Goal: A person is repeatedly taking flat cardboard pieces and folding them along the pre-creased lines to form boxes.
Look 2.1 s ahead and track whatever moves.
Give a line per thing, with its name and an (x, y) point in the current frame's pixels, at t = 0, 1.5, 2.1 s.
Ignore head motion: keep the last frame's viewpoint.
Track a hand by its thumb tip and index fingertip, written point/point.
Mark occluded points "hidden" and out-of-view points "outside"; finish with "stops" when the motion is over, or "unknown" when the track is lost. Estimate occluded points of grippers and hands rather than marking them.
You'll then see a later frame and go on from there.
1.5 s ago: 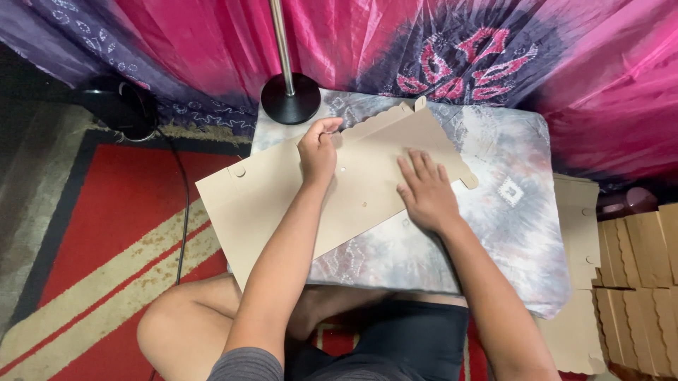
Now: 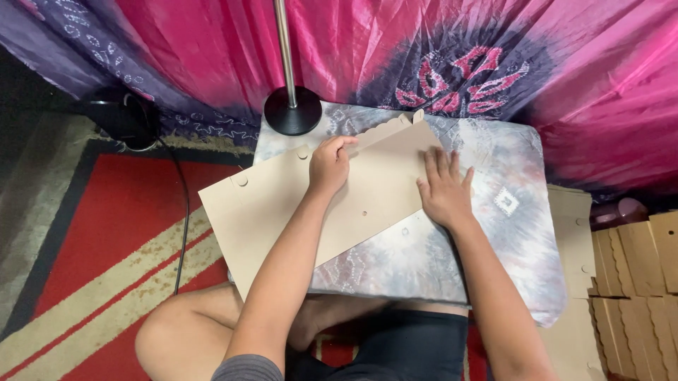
right hand: (419, 179)/(427, 152) (358, 242)/(361, 205) (415, 182)/(424, 155)

